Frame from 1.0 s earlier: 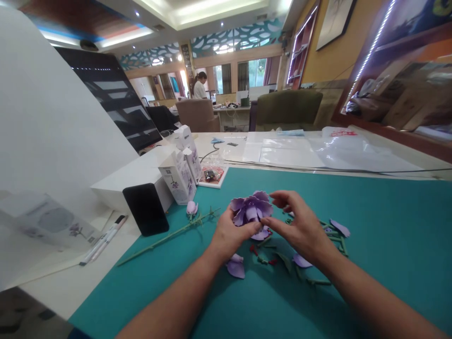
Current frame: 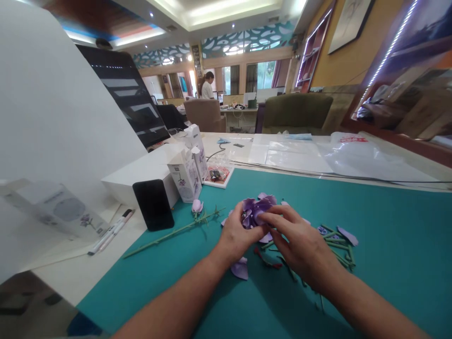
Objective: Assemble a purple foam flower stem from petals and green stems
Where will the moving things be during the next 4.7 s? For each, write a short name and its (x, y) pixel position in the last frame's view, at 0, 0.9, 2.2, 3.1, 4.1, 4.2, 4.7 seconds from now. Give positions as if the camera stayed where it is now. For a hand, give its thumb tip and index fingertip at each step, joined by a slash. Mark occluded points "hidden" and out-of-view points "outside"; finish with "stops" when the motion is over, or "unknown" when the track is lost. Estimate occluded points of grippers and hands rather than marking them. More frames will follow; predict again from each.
purple flower head: (257, 213) (258, 213) (257, 214) (254, 216) (259, 224) (261, 225) (264, 231)
left hand: (270, 228)/(256, 204) (273, 234)/(258, 202) (273, 234)/(260, 202) (259, 215)/(257, 205) (266, 222)/(264, 215) (269, 224)/(266, 215) (274, 231)/(269, 219)
right hand: (274, 227)/(257, 219) (278, 230)/(257, 220) (277, 228)/(262, 217) (291, 212)/(283, 206) (271, 217)/(271, 220) (273, 216)/(270, 212) (273, 218)/(264, 217)

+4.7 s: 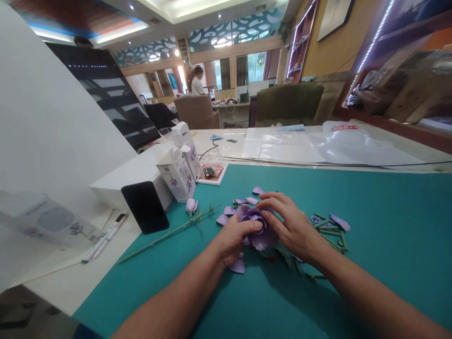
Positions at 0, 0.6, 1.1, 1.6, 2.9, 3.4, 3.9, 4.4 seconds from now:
purple flower head: (256, 226) (250, 219) (250, 218) (249, 217) (255, 214) (254, 214) (255, 212) (258, 216)
long green stem with bud: (171, 233) (171, 233) (171, 233) (171, 233) (171, 233) (171, 233) (163, 241) (186, 233)
left hand: (265, 225)/(261, 213) (255, 217)/(255, 211) (256, 216)/(254, 212) (254, 216)/(252, 209) (260, 227)/(254, 197) (213, 200)/(216, 188) (208, 215)/(211, 210) (220, 215)/(228, 208)
right hand: (265, 212)/(256, 211) (260, 238)/(248, 196) (260, 234)/(255, 191) (260, 226)/(261, 196) (265, 197)/(243, 205) (263, 196)/(252, 202) (261, 195)/(254, 198) (261, 197)/(259, 199)

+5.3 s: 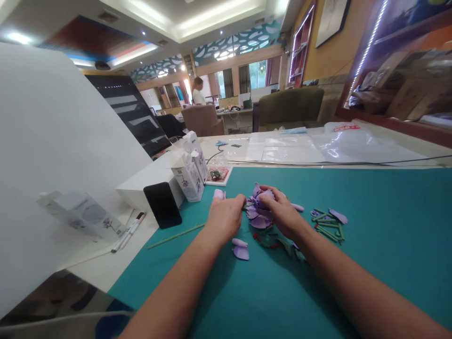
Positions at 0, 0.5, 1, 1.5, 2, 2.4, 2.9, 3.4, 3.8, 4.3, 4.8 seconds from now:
purple flower head: (260, 208) (260, 208) (260, 208) (259, 206) (247, 148) (233, 107) (265, 109) (266, 131) (266, 137) (270, 143) (326, 153)
long green stem with bud: (201, 226) (199, 227) (202, 229) (203, 231) (216, 215) (242, 201) (306, 199) (319, 192) (324, 196) (339, 201) (428, 221)
left hand: (237, 209)/(244, 206) (239, 210)/(243, 208) (239, 210)/(244, 210) (240, 208)/(245, 206) (238, 178)/(237, 169) (242, 150)/(239, 141) (261, 155)/(267, 163) (289, 183)/(292, 175) (301, 183)/(302, 179) (319, 189)/(319, 185) (309, 211)/(302, 209)
right hand: (258, 195)/(258, 188) (257, 198)/(257, 188) (256, 199)/(257, 190) (258, 194)/(260, 182) (268, 182)/(263, 183) (241, 216)/(232, 213) (300, 207)/(296, 220) (319, 208)/(310, 214) (326, 209)/(319, 216) (343, 214)/(333, 217) (424, 231)/(408, 231)

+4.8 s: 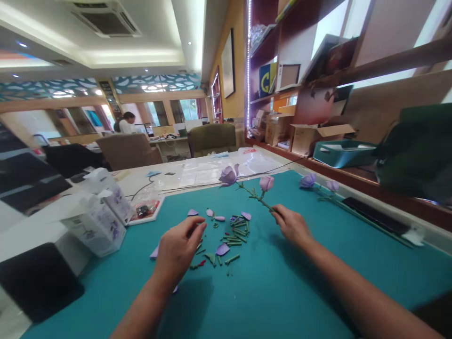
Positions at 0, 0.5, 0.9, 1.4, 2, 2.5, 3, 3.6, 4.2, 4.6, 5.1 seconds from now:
purple flower head: (229, 175) (289, 178) (294, 181) (291, 182) (293, 183) (294, 188) stops
long green stem with bud: (268, 207) (327, 208) (332, 209) (328, 206) (328, 208) (307, 203) (307, 203) hidden hidden hidden hidden
left hand: (204, 225)/(205, 224) (204, 245)/(206, 246) (205, 248)/(207, 247) (208, 245)/(209, 247) (208, 244)/(210, 248) (196, 237)/(199, 242) (158, 231)/(163, 236) (161, 254)/(157, 251) (157, 262)/(163, 261) (164, 266)/(168, 268) (166, 252)/(173, 245)
right hand: (272, 213)/(269, 215) (329, 213)/(324, 209) (334, 213)/(331, 210) (329, 209)/(328, 208) (331, 209)/(330, 210) (317, 201)/(316, 203) (229, 210)/(229, 211) (188, 248)/(188, 247) (198, 240)/(196, 246) (195, 242)/(193, 247) (197, 257)/(198, 265)

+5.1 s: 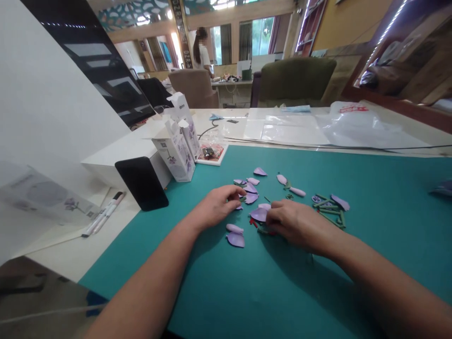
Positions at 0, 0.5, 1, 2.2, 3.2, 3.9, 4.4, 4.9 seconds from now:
small green connector: hidden (255, 203) (256, 204) (259, 205) (259, 195) (266, 191) (271, 194) (272, 197)
left hand: (239, 203)/(245, 199) (252, 210)/(255, 206) (257, 211)/(259, 209) (260, 210)/(260, 221) (260, 196)/(262, 202) (267, 193)/(269, 194) (272, 198)/(273, 200) (274, 202)/(276, 203)
right hand: (272, 223)/(270, 231) (278, 227)/(275, 233) (268, 202)/(263, 202) (263, 201)/(263, 207) (273, 207)/(269, 211) (275, 220)/(273, 223) (286, 193)/(279, 183) (290, 184)/(293, 187)

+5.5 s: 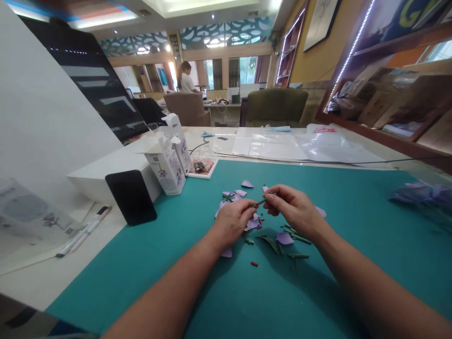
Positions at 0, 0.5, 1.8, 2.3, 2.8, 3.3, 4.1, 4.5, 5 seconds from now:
small green connector: (255, 206) (253, 206) (241, 193) (246, 210) (246, 204) (251, 205) hidden hidden hidden
short green stem segment: (261, 202) (259, 204) (244, 185) (252, 203) (251, 196) (256, 199) (258, 205) (257, 207) (246, 197)
left hand: (255, 210)/(260, 212) (253, 210)/(256, 214) (240, 198)/(243, 206) (244, 212)/(244, 222) (245, 210)/(248, 212) (252, 209)/(251, 216) (256, 209)/(259, 219) (255, 209)/(259, 219) (246, 203)/(250, 206)
right hand: (265, 196)/(264, 200) (265, 199)/(267, 211) (254, 218)/(254, 225) (263, 225)/(262, 230) (265, 224)/(264, 229) (267, 196)/(267, 195) (260, 201)/(263, 206) (259, 203)/(262, 207) (256, 221)/(257, 225)

